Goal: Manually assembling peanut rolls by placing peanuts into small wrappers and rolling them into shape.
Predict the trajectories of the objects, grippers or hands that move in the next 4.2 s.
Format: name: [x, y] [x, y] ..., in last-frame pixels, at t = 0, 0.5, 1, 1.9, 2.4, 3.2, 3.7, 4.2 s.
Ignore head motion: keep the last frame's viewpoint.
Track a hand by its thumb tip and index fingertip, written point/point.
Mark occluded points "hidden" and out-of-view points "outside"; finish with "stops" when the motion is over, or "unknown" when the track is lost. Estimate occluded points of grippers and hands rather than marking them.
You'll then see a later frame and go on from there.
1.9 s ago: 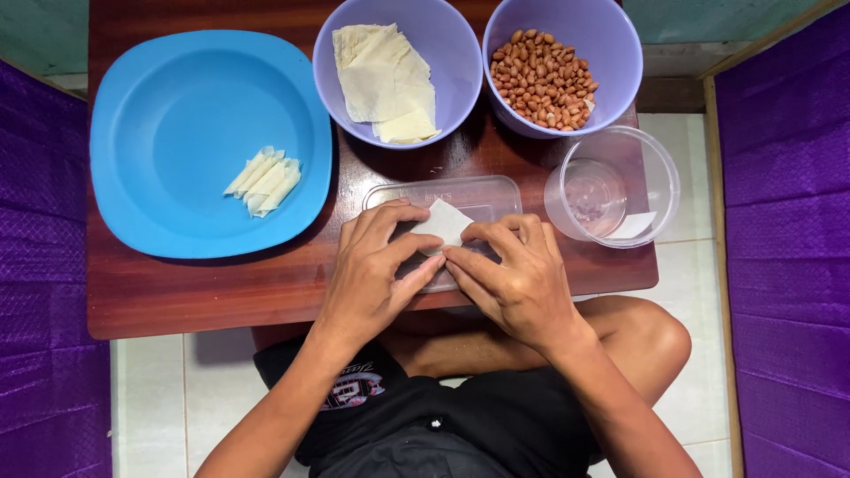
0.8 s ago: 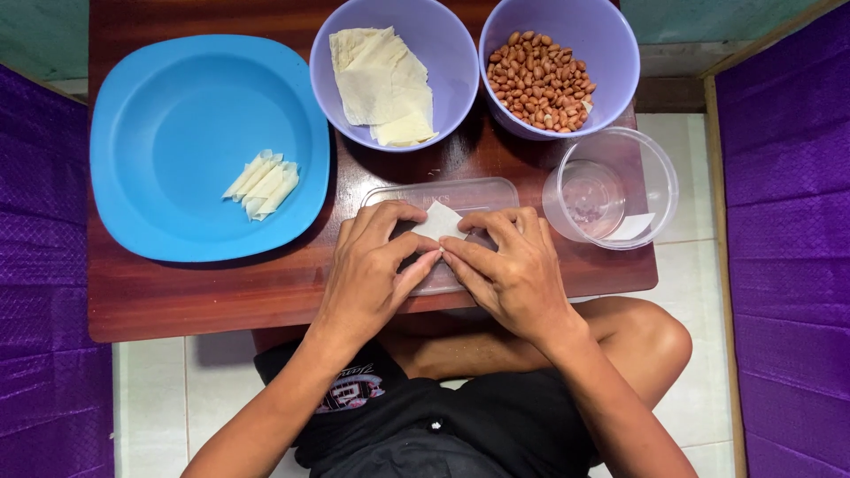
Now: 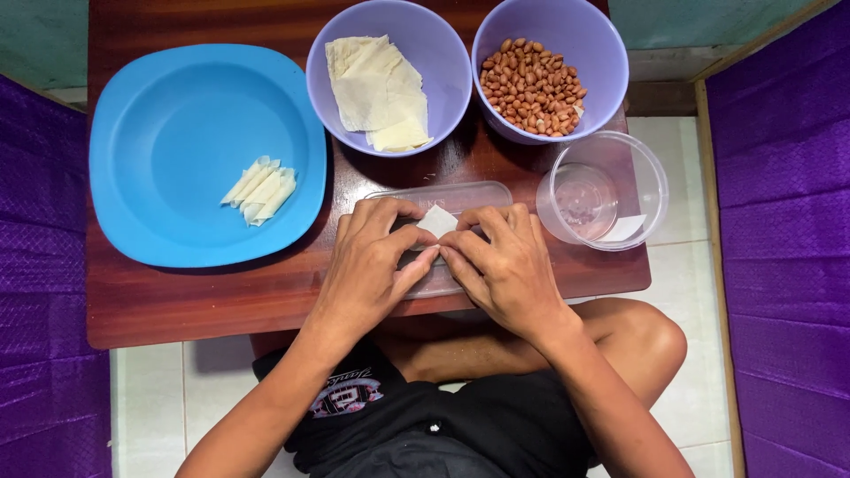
white wrapper for a peanut roll: [437, 224] [438, 225] [436, 224] [438, 221] [439, 220] [431, 221] [420, 223] [460, 246]
left hand: [435, 253]/[430, 248] [433, 253]/[430, 246] [433, 252]/[430, 245] [434, 244]/[431, 239] [431, 239]/[429, 232] [410, 233]/[407, 219] [391, 231]/[401, 221] [461, 257]/[472, 234]
right hand: [444, 244]/[445, 243] [443, 247]/[442, 244] [445, 245]/[444, 241] [443, 239]/[441, 235] [442, 236]/[439, 235] [436, 228]/[433, 222] [442, 227]/[432, 224] [463, 243]/[456, 265]

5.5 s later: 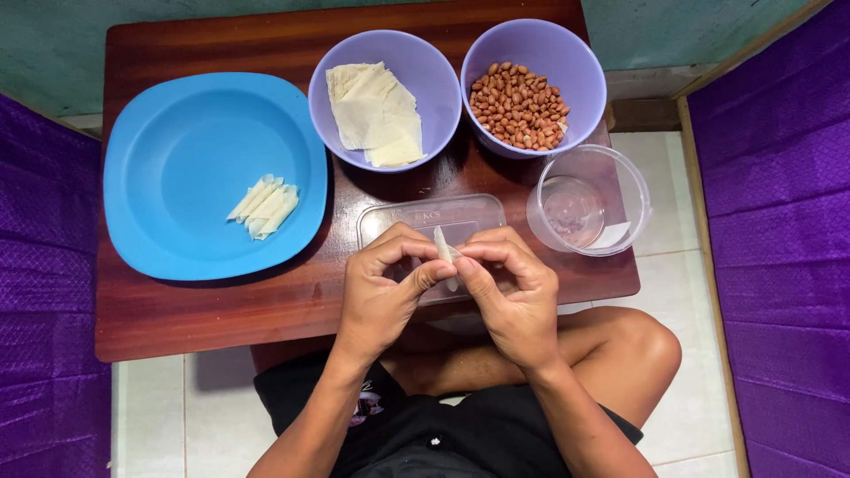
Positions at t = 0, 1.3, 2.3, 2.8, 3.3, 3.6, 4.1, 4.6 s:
white wrapper for a peanut roll: [444, 248] [491, 244] [476, 249] [473, 276] [467, 272] [465, 271] [475, 254] [462, 245]
left hand: [462, 265]/[452, 258] [504, 244]/[499, 249] [495, 268]/[483, 259] [498, 303]/[480, 247] [479, 287]/[478, 269] [474, 284]/[471, 267] [482, 273]/[482, 267] [453, 277]/[454, 270]
right hand: [457, 263]/[455, 254] [509, 249]/[505, 246] [500, 274]/[488, 254] [491, 289]/[470, 276] [484, 283]/[471, 279] [481, 283]/[469, 279] [482, 258]/[464, 255] [473, 249]/[455, 246]

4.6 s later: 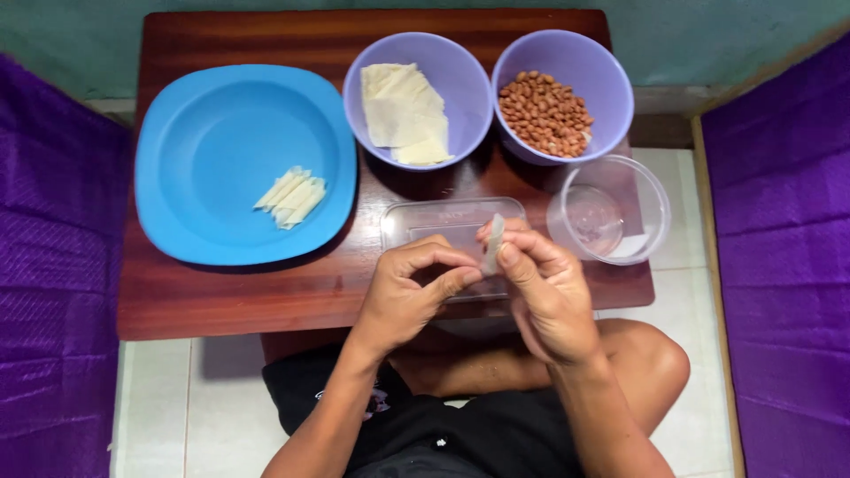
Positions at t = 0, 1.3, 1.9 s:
white wrapper for a peanut roll: [493, 243] [251, 190] [251, 187]
left hand: [482, 274]/[483, 267] [234, 198]/[240, 194] [231, 195]/[239, 193]
right hand: [504, 247]/[486, 244] [265, 172]/[267, 177] [266, 173]/[268, 177]

